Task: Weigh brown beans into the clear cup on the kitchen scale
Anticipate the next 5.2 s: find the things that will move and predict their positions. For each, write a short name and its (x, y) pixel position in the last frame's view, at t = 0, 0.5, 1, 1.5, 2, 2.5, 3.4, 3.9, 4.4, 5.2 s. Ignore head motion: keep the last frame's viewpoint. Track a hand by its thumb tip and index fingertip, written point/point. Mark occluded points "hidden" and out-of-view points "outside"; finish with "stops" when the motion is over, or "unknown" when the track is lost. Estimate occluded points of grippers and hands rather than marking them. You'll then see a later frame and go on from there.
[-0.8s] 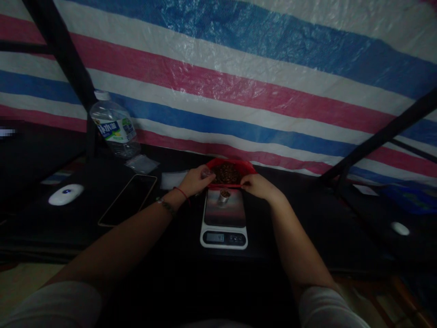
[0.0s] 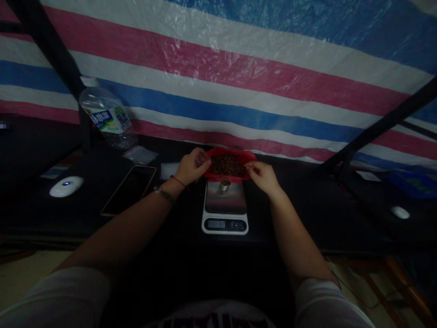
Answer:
right hand: (248, 169)/(243, 167) (252, 170)/(241, 163) (237, 170)/(231, 168) (241, 163)/(229, 160) (227, 167)/(222, 160) (229, 163)/(223, 163) (231, 178)/(221, 178) (234, 175)/(222, 173) (237, 164)/(230, 164) (242, 169)/(234, 168)

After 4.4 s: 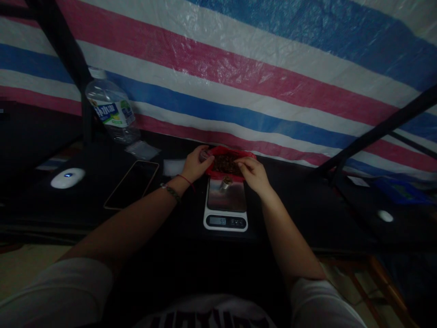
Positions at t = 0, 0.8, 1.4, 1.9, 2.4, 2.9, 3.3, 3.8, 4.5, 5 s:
small clear cup: (226, 183) (226, 183) (226, 183) (226, 183) (226, 183) (226, 183) (226, 183) (228, 183) (223, 160) (216, 159)
small round clear lid: (204, 155) (207, 159) (206, 158) (206, 158) (209, 160) (208, 160) (209, 161) (207, 159) (211, 161) (211, 159)
left hand: (212, 157)/(209, 149) (217, 165)/(212, 157) (215, 162)/(210, 160) (217, 164)/(210, 150) (218, 167)/(212, 157) (218, 167)/(212, 160) (219, 169)/(213, 161) (217, 163)/(212, 159) (221, 169)/(216, 159) (219, 167)/(214, 158)
right hand: (240, 164)/(234, 163) (245, 169)/(237, 168) (245, 166)/(239, 165) (253, 162)/(246, 163) (252, 163)/(245, 164) (239, 170)/(235, 166) (244, 168)/(237, 166) (227, 189)/(226, 176) (223, 167)/(223, 151) (218, 163)/(211, 149)

